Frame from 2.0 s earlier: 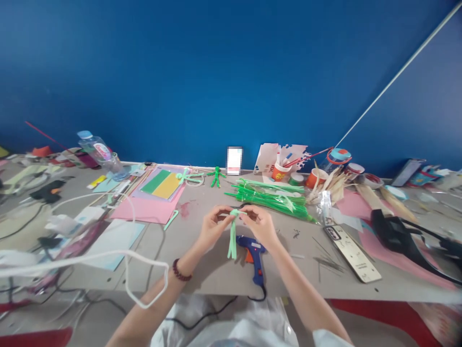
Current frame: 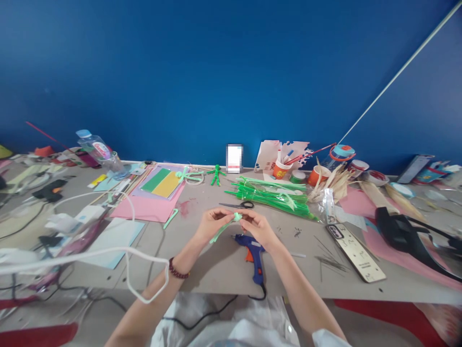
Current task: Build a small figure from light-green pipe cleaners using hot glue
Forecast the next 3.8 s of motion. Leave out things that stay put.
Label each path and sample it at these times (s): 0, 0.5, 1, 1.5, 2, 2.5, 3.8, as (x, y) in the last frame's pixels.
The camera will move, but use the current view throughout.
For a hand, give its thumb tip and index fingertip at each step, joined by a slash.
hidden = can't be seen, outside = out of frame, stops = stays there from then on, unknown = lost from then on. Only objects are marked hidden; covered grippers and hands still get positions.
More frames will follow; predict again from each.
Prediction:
left hand: (234, 217)/(232, 216) (234, 218)/(231, 217) (231, 214)/(231, 217) (224, 208)/(232, 213) (223, 205)/(227, 208) (228, 211)/(229, 212) (220, 204)/(224, 214)

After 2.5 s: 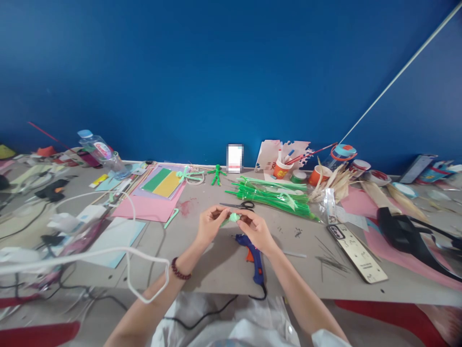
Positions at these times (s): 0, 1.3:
left hand: (229, 210)/(230, 212) (221, 204)/(225, 214)

